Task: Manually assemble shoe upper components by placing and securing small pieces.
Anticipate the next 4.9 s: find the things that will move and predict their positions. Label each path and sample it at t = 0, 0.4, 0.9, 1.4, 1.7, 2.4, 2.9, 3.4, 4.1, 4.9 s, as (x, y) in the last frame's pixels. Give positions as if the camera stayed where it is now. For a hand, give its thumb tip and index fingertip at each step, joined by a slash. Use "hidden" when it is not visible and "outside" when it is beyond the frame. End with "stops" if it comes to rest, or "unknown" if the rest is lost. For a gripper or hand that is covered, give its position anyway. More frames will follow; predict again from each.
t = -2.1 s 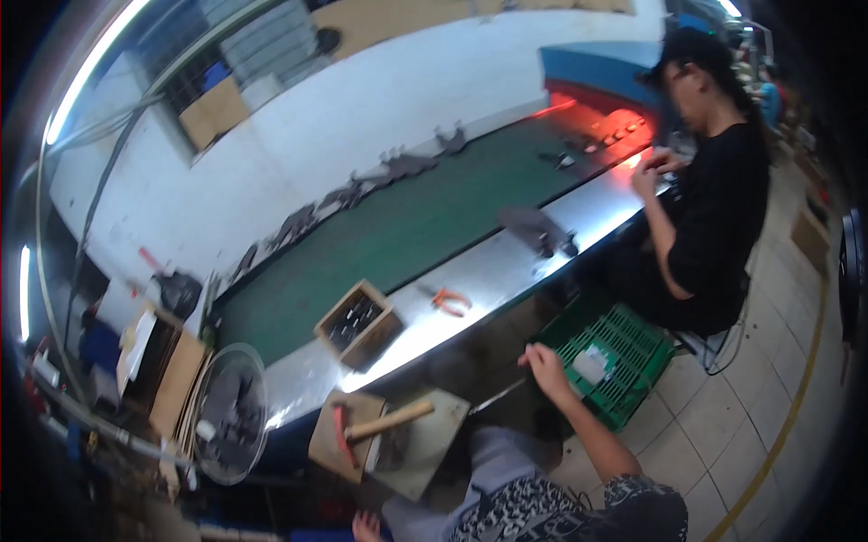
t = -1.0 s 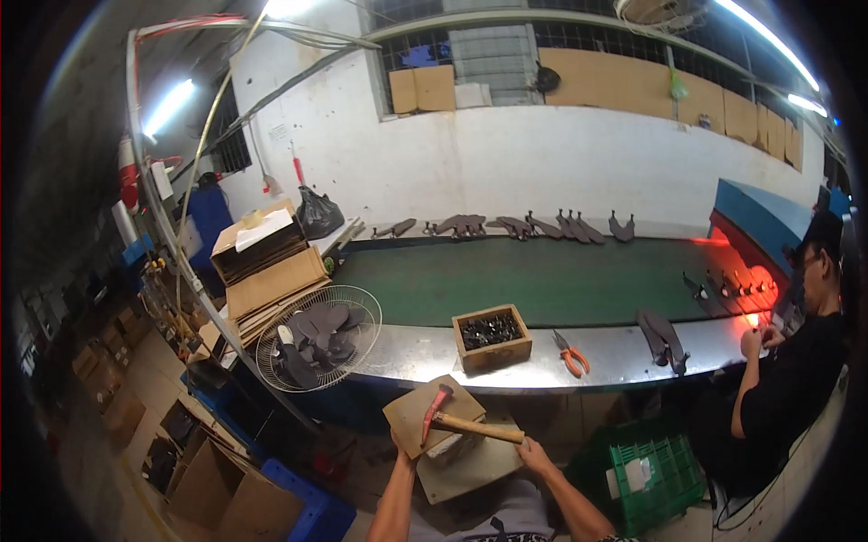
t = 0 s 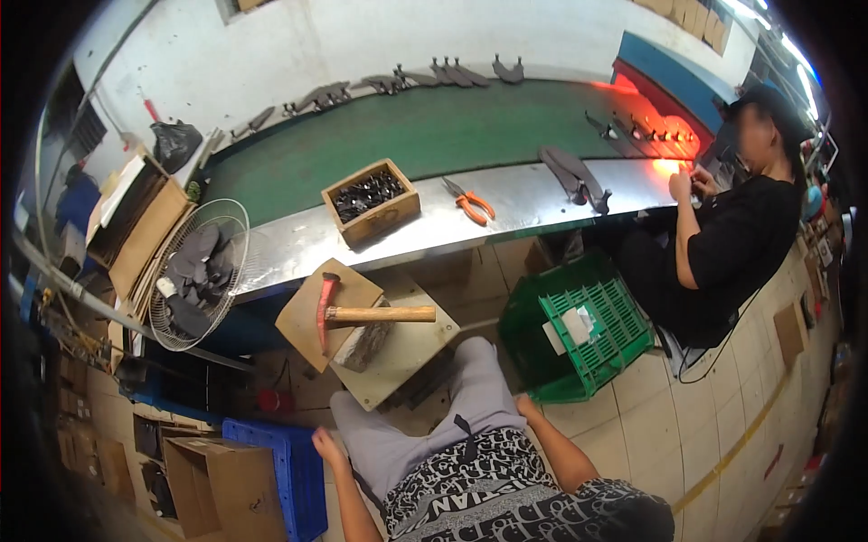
red-headed hammer with wooden handle: (361, 314) (361, 314) (361, 314) (361, 314) (361, 314) (361, 314) (361, 314) (361, 314) (398, 333) (536, 304)
square brown work board: (327, 312) (327, 312) (327, 312) (327, 312) (327, 312) (327, 312) (343, 315) (353, 313) (374, 320) (374, 320)
dark high-heeled shoe sole: (580, 176) (580, 176) (580, 176) (580, 176) (580, 176) (449, 158) (281, 356) (296, 335) (292, 352) (391, 341)
left hand: (326, 430)/(329, 429) (339, 513)/(343, 517) outside (414, 526)/(412, 528) (382, 467)/(377, 468) (375, 354)/(327, 333) (283, 354)/(286, 349) (305, 318)/(311, 316) (300, 342)/(274, 349) (347, 255)/(330, 249)
right hand: (507, 388)/(511, 391) (515, 443)/(517, 448) (577, 433)/(578, 442) (543, 408)/(539, 417) (596, 226)/(600, 233) (475, 156)/(474, 157) (325, 270)/(329, 269) (338, 270)/(346, 279) (432, 362)/(436, 345) (503, 320)/(493, 322)

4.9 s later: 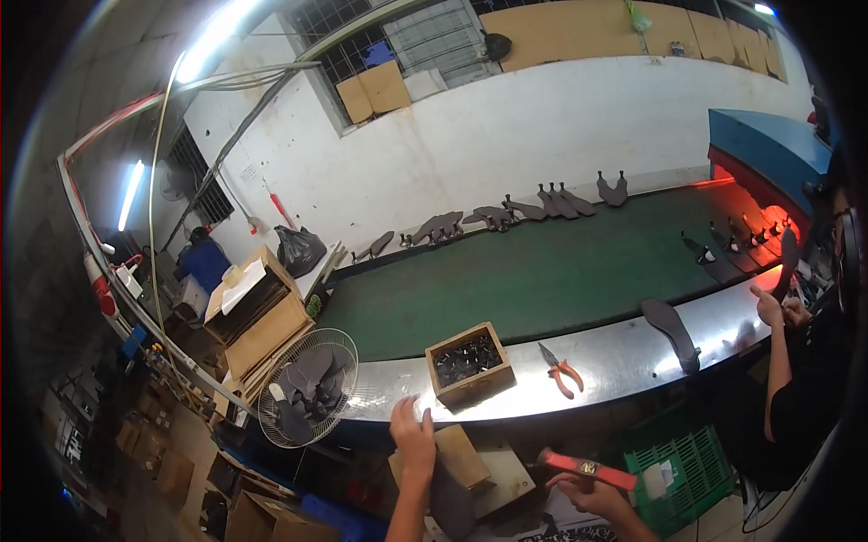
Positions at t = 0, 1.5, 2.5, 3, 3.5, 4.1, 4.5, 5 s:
red-headed hammer with wooden handle: (586, 477) (525, 419) (482, 455) (432, 420) (425, 443) (434, 449) (460, 464) (444, 458)
dark high-heeled shoe sole: (450, 501) (450, 501) (450, 501) (469, 489) (473, 497) (468, 492) (472, 494) (478, 495)
small black heel tip: hidden (462, 435) (451, 490) (427, 444) (428, 446) (430, 448) (433, 449) (437, 478)
left hand: (428, 409)/(413, 402) (454, 435)/(447, 428) (448, 495)/(433, 480) (437, 449)/(428, 439) (438, 456)/(428, 445) (433, 454)/(429, 444) (448, 465)/(403, 436) (448, 466)/(426, 440)
right hand: (556, 486)/(547, 485) (494, 438)/(487, 426) (461, 492)/(462, 484) (432, 441)/(433, 431) (438, 452)/(428, 443) (443, 468)/(437, 446) (452, 485)/(439, 462) (450, 479)/(443, 460)

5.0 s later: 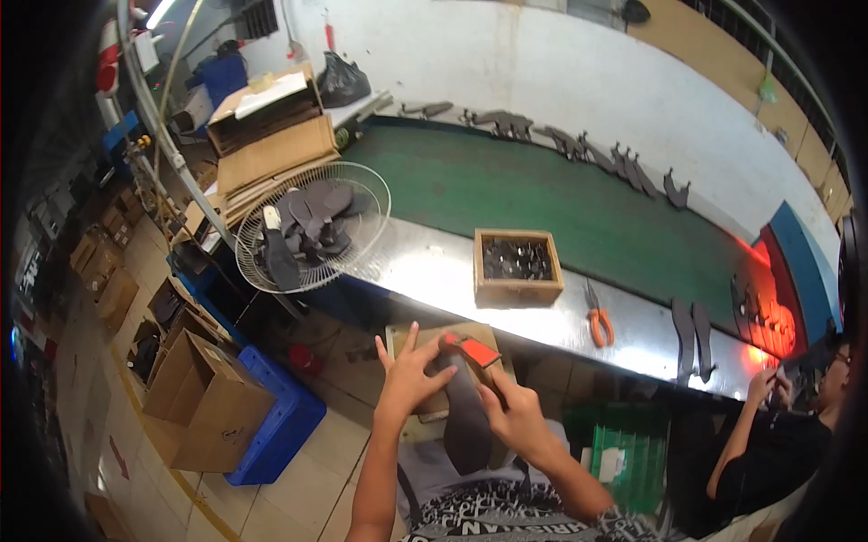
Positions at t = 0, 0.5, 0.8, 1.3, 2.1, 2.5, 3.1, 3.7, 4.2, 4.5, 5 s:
red-headed hammer with wooden handle: (484, 366) (468, 374) (471, 383) (471, 383) (471, 383) (471, 383) (523, 343) (489, 341) (614, 403) (570, 448) (603, 472)
dark high-heeled shoe sole: (464, 413) (468, 491) (482, 521) outside (512, 541) (497, 534) (463, 414) (474, 381) (342, 256) (334, 237) (320, 204)
small black heel tip: (453, 384) (465, 436) (489, 466) (506, 474) (532, 486) (506, 475) (433, 346) (443, 334) hidden hidden hidden
left hand: (453, 371)/(439, 333) (472, 452)/(478, 449) (492, 484)/(502, 481) (535, 538)/outside (525, 511)/(537, 512) (511, 495)/(519, 495) (444, 360)/(446, 351) (460, 369)/(443, 333) (333, 213)/(332, 212) (563, 167)/(557, 145) (670, 341)/(671, 334)
right hand: (479, 392)/(481, 367) (480, 390)/(472, 364) (502, 470)/(478, 451) (552, 526)/(537, 513) (544, 495)/(520, 476) (515, 452)/(495, 438) (524, 388)/(525, 383) (516, 393)/(520, 384) (593, 441)/(589, 433) (560, 477)/(550, 474) (582, 487)/(571, 499)

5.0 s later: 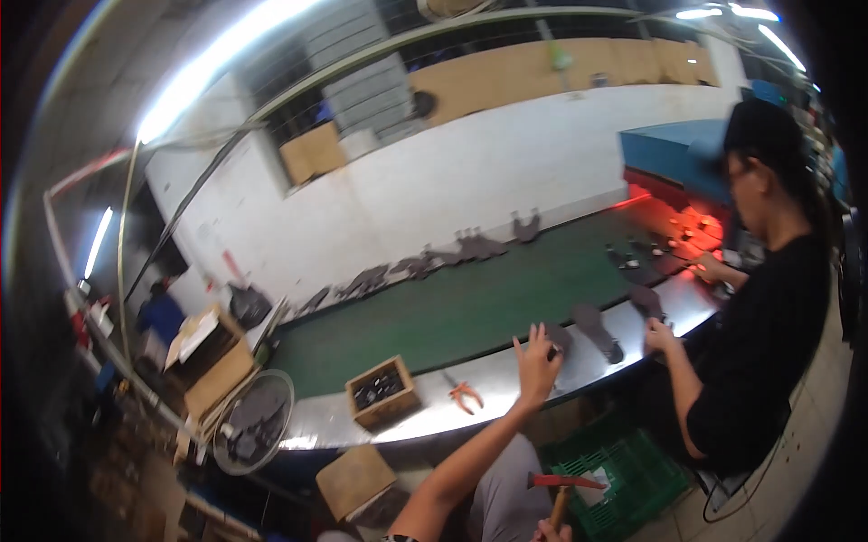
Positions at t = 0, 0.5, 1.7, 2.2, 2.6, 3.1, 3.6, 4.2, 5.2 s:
red-headed hammer with wooden handle: (562, 499) (555, 467) (407, 419) (393, 445) (371, 431) (356, 448) (348, 462) (349, 461) (358, 447)
dark high-heeled shoe sole: (556, 341) (390, 493) (359, 479) (359, 479) (388, 496) (401, 505) (404, 510) (397, 506) (403, 502)
small black heel tip: hidden hidden (364, 452) (356, 479) (354, 459) (356, 467) hidden hidden (363, 469)
left hand: (550, 354)/(547, 348) (351, 453)/(349, 442) (356, 464)/(352, 452) (361, 490)/(348, 483) (353, 463)/(338, 453) (366, 473)/(359, 467) stops
right hand: (540, 523)/(541, 536) (529, 496)/(536, 511) (384, 451)/(379, 445) (364, 484)/(359, 474) (364, 463)/(359, 457) (358, 463)/(356, 455) (356, 468)/(354, 460) (362, 477)/(355, 458) (371, 471)/(362, 450)

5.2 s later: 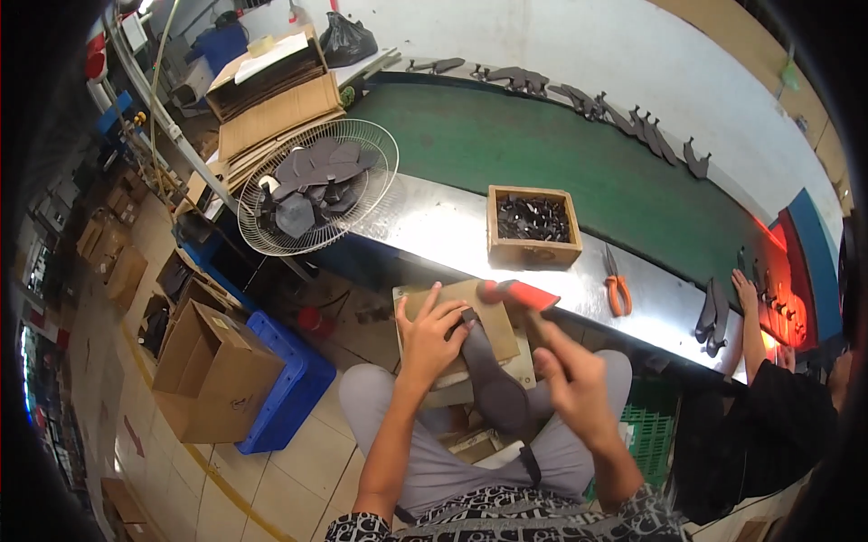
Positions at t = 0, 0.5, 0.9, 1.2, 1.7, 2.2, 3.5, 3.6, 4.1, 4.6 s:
red-headed hammer with wooden handle: (529, 312) (462, 341) (485, 346) (485, 346) (485, 346) (485, 346) (486, 348) (508, 332) (632, 369) (622, 351)
dark high-heeled shoe sole: (491, 377) (491, 484) (510, 514) (503, 474) (307, 161) stops
dark high-heeled shoe sole: (719, 317) (719, 317) (719, 317) (719, 317) (721, 315) (773, 262) (469, 408) (454, 391) (462, 371) (462, 371)
small black heel tip: (468, 316) (489, 430) (528, 449) (525, 413) hidden hidden hidden hidden hidden hidden
left hand: (466, 327)/(460, 313) (494, 448)/(507, 454) (525, 471)/(532, 489) (519, 426)/(532, 440) (253, 156)/(237, 153) (502, 298)/(488, 242) (447, 339)/(453, 306) (444, 309)/(443, 284) (498, 226)/(491, 218) (504, 226)/(498, 216)
right hand: (535, 355)/(537, 321) (493, 358)/(485, 335) (536, 453)/(516, 443) (541, 432)/(528, 407) (703, 343)/(709, 348) (719, 301)/(723, 298) (504, 369)/(518, 366) (524, 364)/(532, 365) (608, 382)/(607, 380) (602, 365)/(595, 357)

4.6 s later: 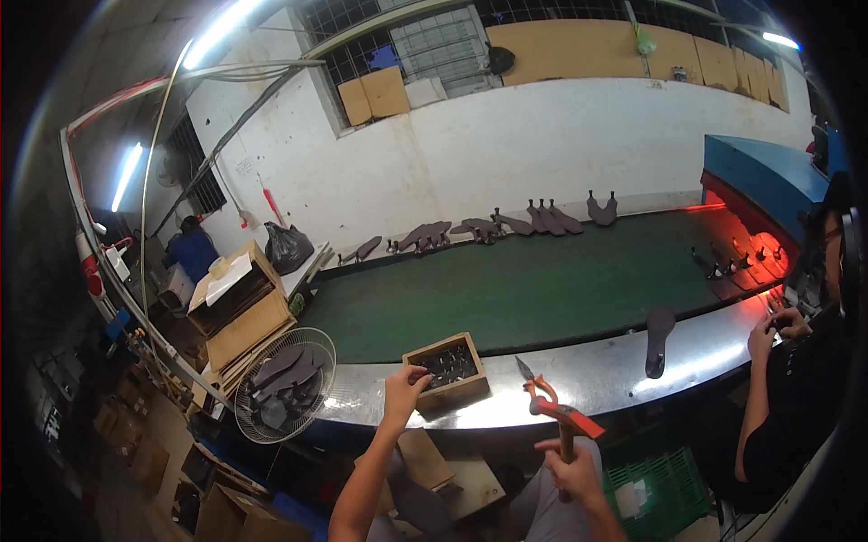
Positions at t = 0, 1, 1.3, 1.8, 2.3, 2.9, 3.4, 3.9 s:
red-headed hammer with wooden handle: (566, 434) (439, 423) (394, 419) (386, 458) (383, 449) (392, 460) (394, 463) (413, 436)
dark high-heeled shoe sole: (414, 499) (414, 499) (430, 500) (444, 506) stops
small black heel tip: (430, 374) (419, 456) (393, 451) (393, 459) (393, 467) (395, 462) (405, 472) (417, 484)
left hand: (427, 378)/(421, 372) (411, 459)/(385, 436) (405, 451)/(394, 446) (406, 466)/(399, 458) (405, 465)/(398, 455) (407, 467)/(398, 454) (420, 477)/(366, 447) (423, 495)/(421, 486)
right hand: (547, 454)/(538, 450) (421, 462)/(422, 454) (396, 446)/(395, 439) (402, 462)/(398, 454) (399, 464)/(398, 457) (413, 483)/(410, 469) (416, 485)/(411, 470) (425, 458)/(422, 442)

